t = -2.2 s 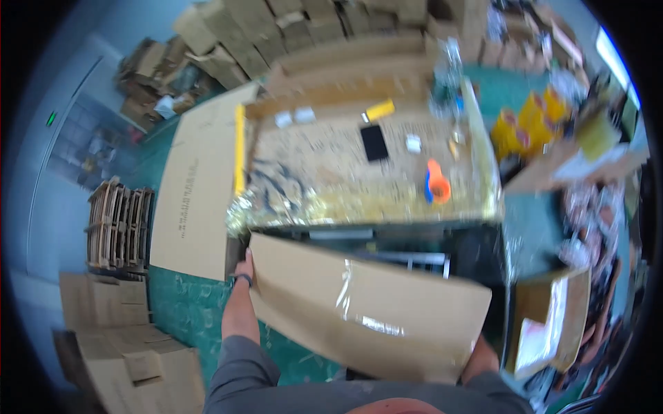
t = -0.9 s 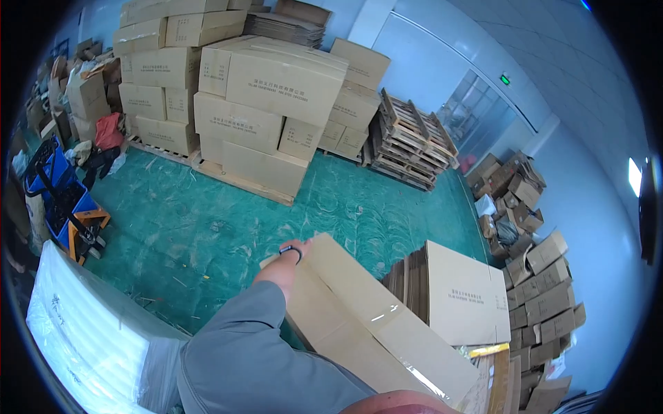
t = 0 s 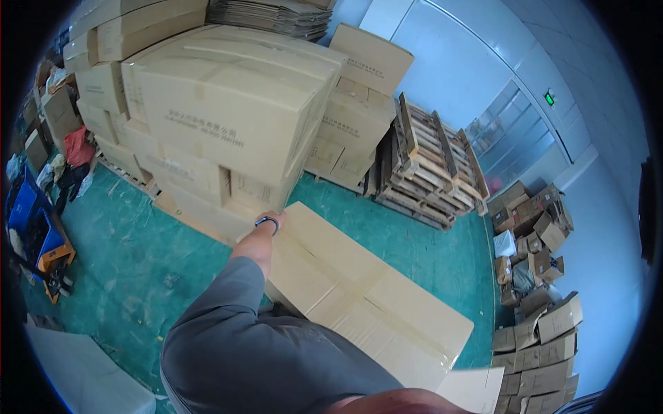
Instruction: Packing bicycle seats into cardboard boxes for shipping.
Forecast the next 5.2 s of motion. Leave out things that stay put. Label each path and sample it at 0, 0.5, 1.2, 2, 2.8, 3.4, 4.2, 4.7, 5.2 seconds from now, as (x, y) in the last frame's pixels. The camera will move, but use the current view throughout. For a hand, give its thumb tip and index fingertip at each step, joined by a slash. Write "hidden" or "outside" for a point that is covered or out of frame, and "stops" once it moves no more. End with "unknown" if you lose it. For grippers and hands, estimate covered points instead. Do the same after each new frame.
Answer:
sealed cardboard box: (357, 295) (408, 209) (431, 48) (285, 18) (281, 17) (310, 22) hidden hidden hidden
foldable cardboard carton: (474, 389) (474, 389) (474, 389) (474, 389) (474, 389) (474, 389) outside outside outside
left hand: (285, 209)/(271, 214) (380, 152)/(367, 156) outside (300, 41)/(276, 39) (292, 47)/(275, 35) (350, 184)/(341, 188) outside outside outside
right hand: (477, 253)/(469, 252) (462, 154)/(457, 158) (429, 60)/(423, 61) (323, 27)/(320, 27) (308, 34)/(303, 36) (338, 43)/(325, 41) outside outside unknown

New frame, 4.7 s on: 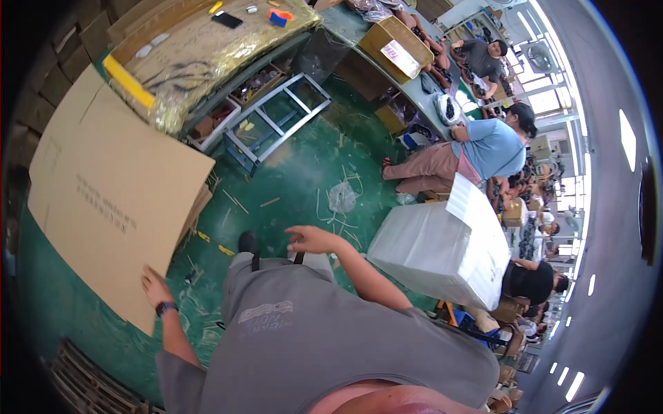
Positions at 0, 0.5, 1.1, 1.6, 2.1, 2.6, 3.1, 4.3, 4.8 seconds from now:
foldable cardboard carton: (112, 202) (247, 172) (345, 76) (357, 63) (348, 70) (313, 75) (314, 68) (312, 92) (316, 89)
orange and blue tape dispenser: (279, 17) (279, 17) (279, 17) (279, 17) (279, 17) (279, 17) (279, 17) (288, 39) (311, 24)
left hand: (156, 281)/(145, 266) (321, 265)/(306, 261) (302, 126)/(297, 122) (315, 154)/(300, 165) (322, 168)/(310, 176) (345, 113)/(307, 124) (315, 85)/(292, 69) (329, 60)/(302, 44) (329, 62)/(302, 46)
right hand: (291, 248)/(288, 231) (277, 105)/(266, 125) (395, 34)/(381, 37) (399, 42)/(381, 43) (363, 13)/(361, 13) (348, 49)/(341, 39) (310, 17)/(302, 13) (281, 39)/(283, 37) (310, 11)/(311, 16)

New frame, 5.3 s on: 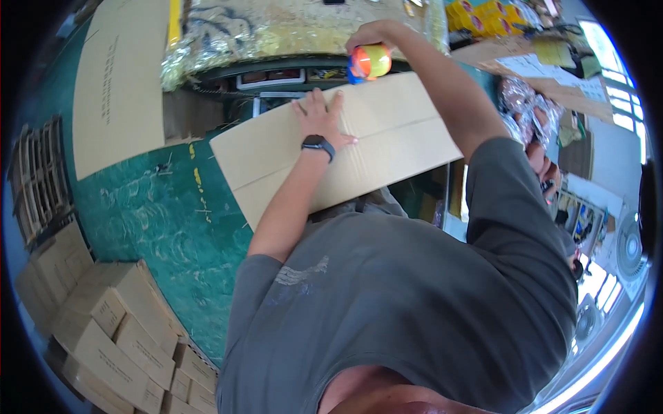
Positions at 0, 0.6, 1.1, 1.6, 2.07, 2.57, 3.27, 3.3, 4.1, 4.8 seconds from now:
foldable cardboard carton: (337, 145) (353, 135) (337, 119) (337, 119) (344, 128) (356, 131) (359, 133) (358, 131) (376, 118) (345, 89)
orange and blue tape dispenser: (369, 62) (387, 189) (441, 199) (288, 186) (278, 167) (441, 110) (458, 88) (456, 77) (436, 28) (436, 28)
left hand: (355, 141)/(342, 94) (359, 136)/(348, 90) (421, 202)/(418, 178) (204, 199)/(192, 211) (229, 156)/(229, 168) (314, 106)/(283, 108) (389, 102)/(363, 91) (387, 107)/(362, 96) (160, 198)/(161, 195) (250, 135)/(274, 116)
right hand: (344, 49)/(358, 56) (382, 188)/(384, 175) (446, 222)/(451, 204) (311, 194)/(286, 189) (301, 169)/(286, 158) (452, 118)/(442, 109) (460, 93)/(454, 80) (459, 83)/(453, 69) (544, 120)/(526, 112) (488, 124)/(464, 115)

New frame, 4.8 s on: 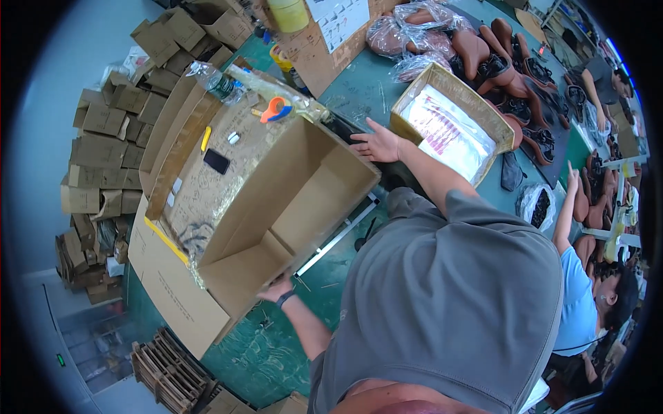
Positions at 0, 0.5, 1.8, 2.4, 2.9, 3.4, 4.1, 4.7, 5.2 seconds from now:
foldable cardboard carton: (285, 212) (295, 202) (300, 208) stops
bagged brown bicycle seat: (416, 66) (421, 68) (282, 178) (273, 254) (272, 241) (268, 247) stops
bagged brown bicycle seat: hidden hidden (416, 34) (294, 237) (279, 212) hidden hidden (270, 212) (270, 212)
bagged brown bicycle seat: hidden hidden hidden hidden (373, 18) (404, 7) (331, 103) (318, 189) (297, 230)
bagged brown bicycle seat: (388, 36) (388, 36) (388, 36) (388, 36) (388, 36) (388, 36) (380, 45) (334, 132) (308, 198)
left hand: (253, 294)/(262, 270) (325, 223)/(315, 237) (310, 184)/(298, 182) (288, 254)/(282, 256) (293, 233)/(288, 227) (352, 101)/(343, 92) (352, 140)/(343, 139) (325, 222)/(326, 217) (328, 224)/(327, 220)
right hand: (368, 118)/(348, 139) (411, 76)/(400, 66) (419, 31)/(421, 23) (281, 222)/(288, 212) (278, 187)/(270, 185) (407, 25)/(405, 22) (377, 26)/(392, 25) (325, 101)/(331, 99) (306, 186)/(311, 190)

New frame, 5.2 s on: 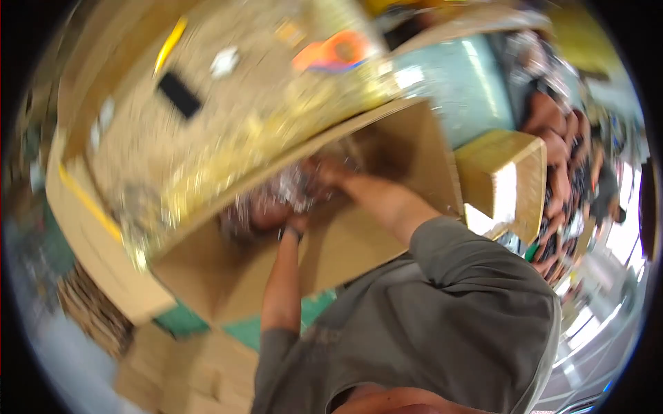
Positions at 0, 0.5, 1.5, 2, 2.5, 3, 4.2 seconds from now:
bagged brown bicycle seat: (293, 189) hidden hidden (318, 169) (318, 169) hidden hidden
bagged brown bicycle seat: (329, 168) (349, 168) (349, 168) (349, 168) (349, 168) hidden hidden
bagged brown bicycle seat: hidden (573, 75) (522, 127) (376, 200) (376, 138) (404, 168) hidden
bagged brown bicycle seat: (595, 137) (595, 137) (587, 142) (555, 111) (470, 105) (474, 113) hidden
left hand: (333, 195)/(332, 187) (435, 178)/(425, 157) (501, 147)/(494, 140) (375, 252)/(366, 224) (384, 156)/(376, 146) (378, 181)/(373, 155) (453, 336)/(462, 333)
right hand: (337, 157)/(338, 160) (562, 74)/(580, 85) (570, 126)/(567, 132) (555, 154)/(579, 131) (466, 127)/(486, 94) (454, 134)/(482, 114) (421, 374)/(417, 372)

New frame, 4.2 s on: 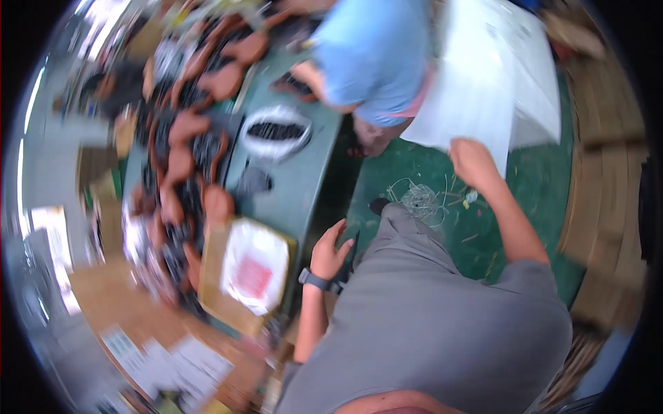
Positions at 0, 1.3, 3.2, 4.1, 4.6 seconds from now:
bagged brown bicycle seat: hidden (220, 339) (382, 385) (381, 356) (291, 376)
white foam sheet: (466, 93) (356, 352) stops
bagged brown bicycle seat: (157, 280) (157, 280) (312, 354) (373, 350) hidden
bagged brown bicycle seat: (162, 249) (162, 249) (162, 249) (162, 249) (168, 268)
left hand: (350, 241)/(342, 217) (278, 359)/(274, 366) (396, 384)/(391, 381) (388, 351)/(387, 354) (281, 355)/(275, 358)
right hand: (449, 158)/(453, 159) (236, 310)/(232, 308) (303, 349)/(299, 344) (319, 376)/(317, 374) (166, 284)/(150, 280)

